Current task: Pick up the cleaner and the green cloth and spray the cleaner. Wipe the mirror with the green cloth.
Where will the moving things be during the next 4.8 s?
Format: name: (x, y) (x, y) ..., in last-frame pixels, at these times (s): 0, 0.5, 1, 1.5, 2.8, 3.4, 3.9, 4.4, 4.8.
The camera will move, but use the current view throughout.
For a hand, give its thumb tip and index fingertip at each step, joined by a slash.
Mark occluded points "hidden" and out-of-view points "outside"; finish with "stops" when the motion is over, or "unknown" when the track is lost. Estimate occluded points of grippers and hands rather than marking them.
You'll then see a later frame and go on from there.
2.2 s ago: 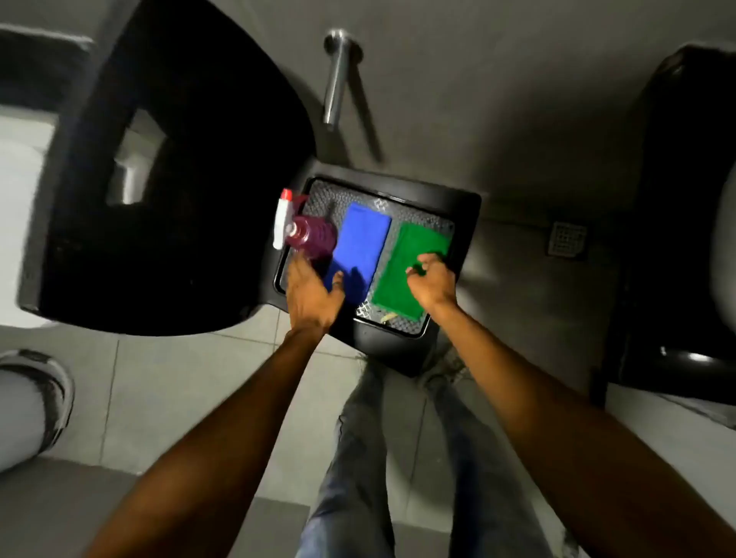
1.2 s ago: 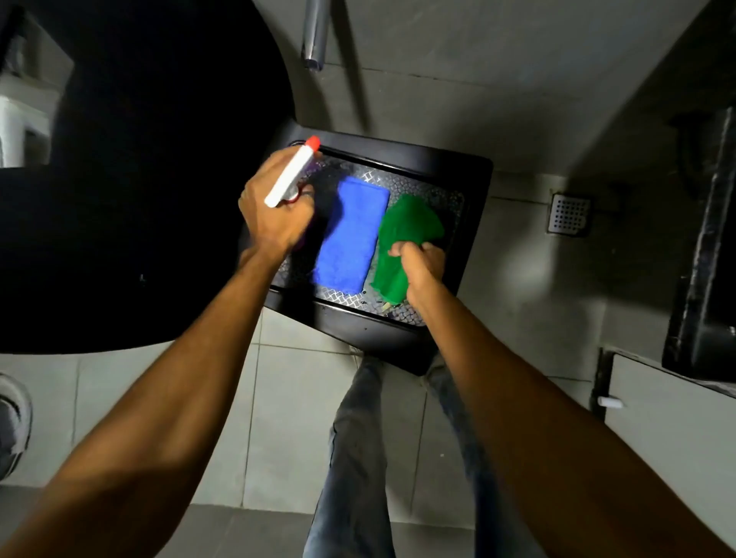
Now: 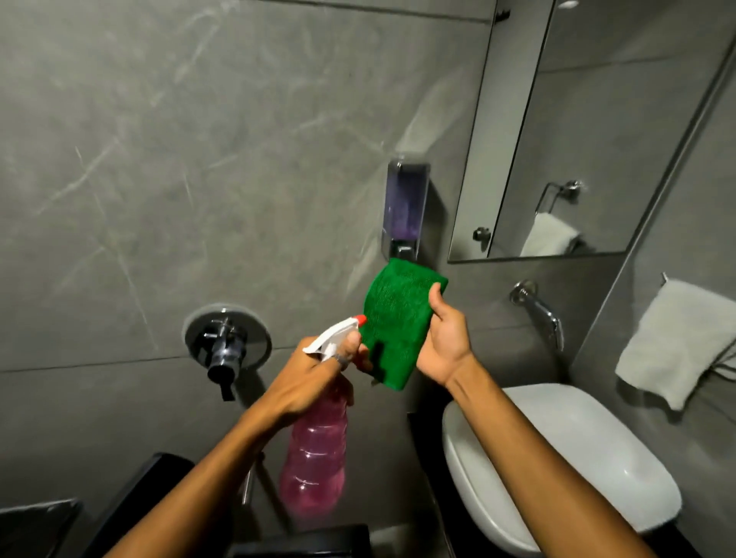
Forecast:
pink spray bottle: (321, 428) (350, 392) (347, 406) (354, 363) outside outside outside hidden hidden
green cloth: (399, 320) (422, 292) (438, 287) (436, 289) (321, 498) (311, 509) (395, 388) (600, 197) (614, 71)
left hand: (356, 333)/(364, 314) (394, 296)/(406, 284) (399, 318)/(405, 309) (402, 275)/(408, 262) outside outside (356, 435)/(348, 408) (488, 168)/(482, 109) (518, 13)/outside
right hand: (433, 284)/(388, 291) (454, 250)/(409, 258) (471, 246)/(428, 253) (470, 250)/(427, 258) (343, 464)/(318, 471) (330, 477)/(312, 481) (415, 372)/(395, 364) (622, 175)/(606, 171) (596, 49)/(624, 33)

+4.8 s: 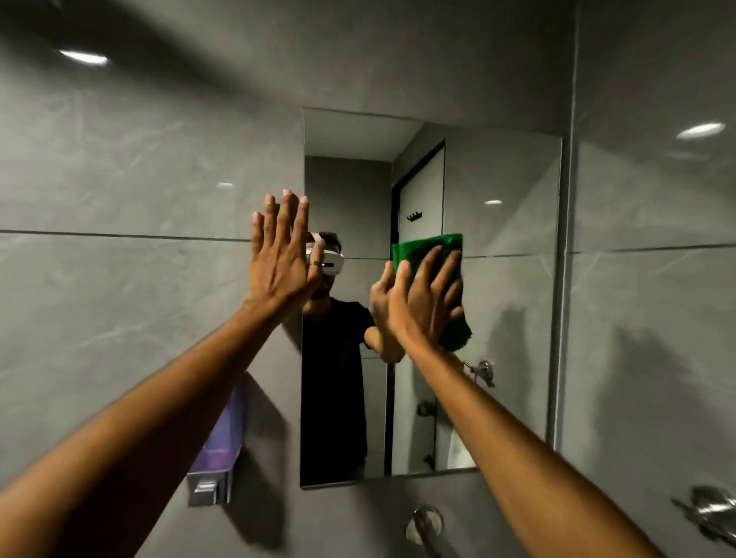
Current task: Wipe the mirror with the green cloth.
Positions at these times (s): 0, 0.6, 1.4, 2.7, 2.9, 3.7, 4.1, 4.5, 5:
green cloth: (432, 282) (409, 248) (396, 210) (454, 183) (506, 185) (409, 311) (500, 339) (355, 399) (523, 408)
left hand: (318, 240)/(296, 196) (305, 229)/(293, 188) (300, 209)/(290, 163) (295, 211)/(276, 161) (295, 211)/(278, 161) (297, 264)/(278, 217) (298, 271)/(278, 228) stops
right hand: (404, 265)/(436, 250) (383, 237)/(407, 215) (359, 196)/(379, 159) (433, 170)/(437, 134) (492, 162)/(511, 136) (385, 317)/(386, 278) (490, 320)/(517, 307) (324, 405)/(338, 367) (515, 393)/(540, 380)

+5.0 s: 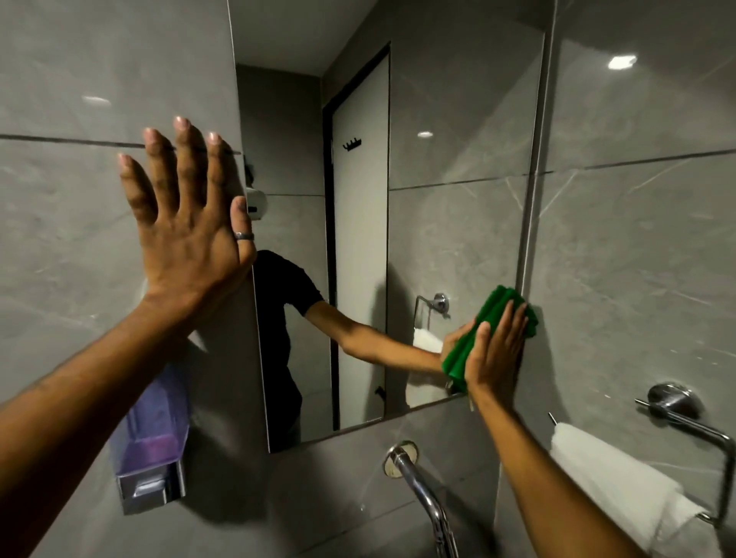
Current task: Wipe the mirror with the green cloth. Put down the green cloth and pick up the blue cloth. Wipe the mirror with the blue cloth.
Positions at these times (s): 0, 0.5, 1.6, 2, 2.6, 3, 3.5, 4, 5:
green cloth: (491, 336) (346, 204) (304, 123) (283, 488) outside outside outside outside hidden
blue cloth: hidden hidden hidden hidden outside outside outside outside (353, 213)
left hand: (238, 197)/(202, 129) (237, 201)/(202, 133) (238, 206)/(208, 144) (195, 456)/(192, 422) unknown
right hand: (486, 323)/(506, 307) (297, 205)/(321, 149) (279, 135)/(254, 64) (288, 477)/(252, 464) outside outside outside outside (314, 203)/(334, 162)

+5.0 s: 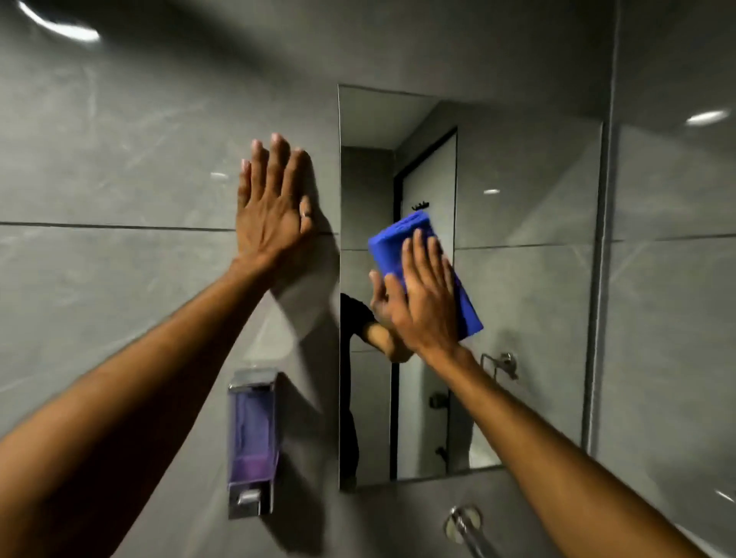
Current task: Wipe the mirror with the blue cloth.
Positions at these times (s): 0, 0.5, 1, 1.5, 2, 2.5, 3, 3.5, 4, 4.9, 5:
blue cloth: (424, 280) (389, 138) (479, 161) (538, 184) (395, 240) (558, 302) (387, 357) (561, 404) (377, 431) (551, 261) (528, 287)
left hand: (311, 197)/(292, 147) (311, 197)/(292, 148) (313, 199)/(291, 147) (316, 199)/(291, 146) (317, 229)/(294, 175) (317, 240)/(292, 192) (320, 266)/(301, 217) (322, 266)/(300, 217) (321, 269)/(301, 221) (314, 266)/(298, 219) (316, 263)/(300, 217)
right hand: (393, 272)/(409, 239) (359, 144)/(357, 95) (451, 155)/(464, 112) (530, 156)/(556, 135) (370, 249)/(374, 205) (554, 280)/(581, 264) (360, 361)/(365, 321) (559, 385)/(581, 370) (347, 445)/(349, 403) (538, 259)/(570, 220) (514, 293)/(543, 245)

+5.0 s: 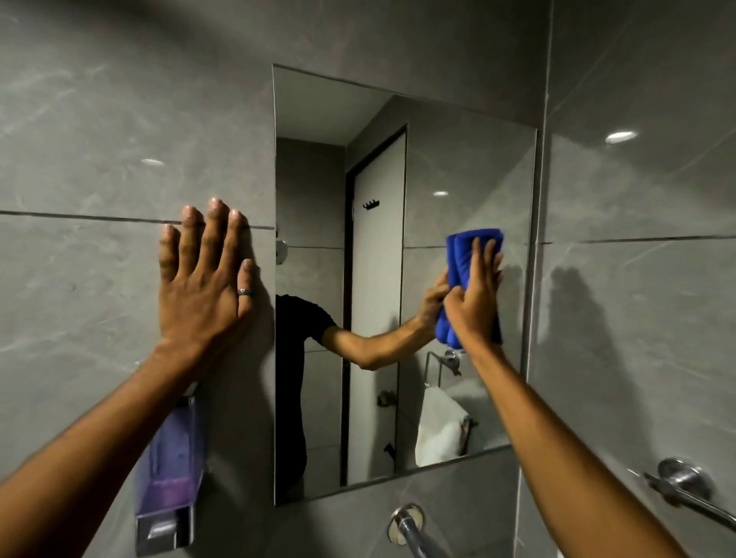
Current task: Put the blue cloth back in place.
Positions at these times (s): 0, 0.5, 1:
blue cloth: (469, 288) (259, 505) hidden
left hand: (246, 262)/(227, 209) (214, 411)/(211, 376) unknown
right hand: (457, 294)/(483, 246) (263, 505)/(253, 484) outside

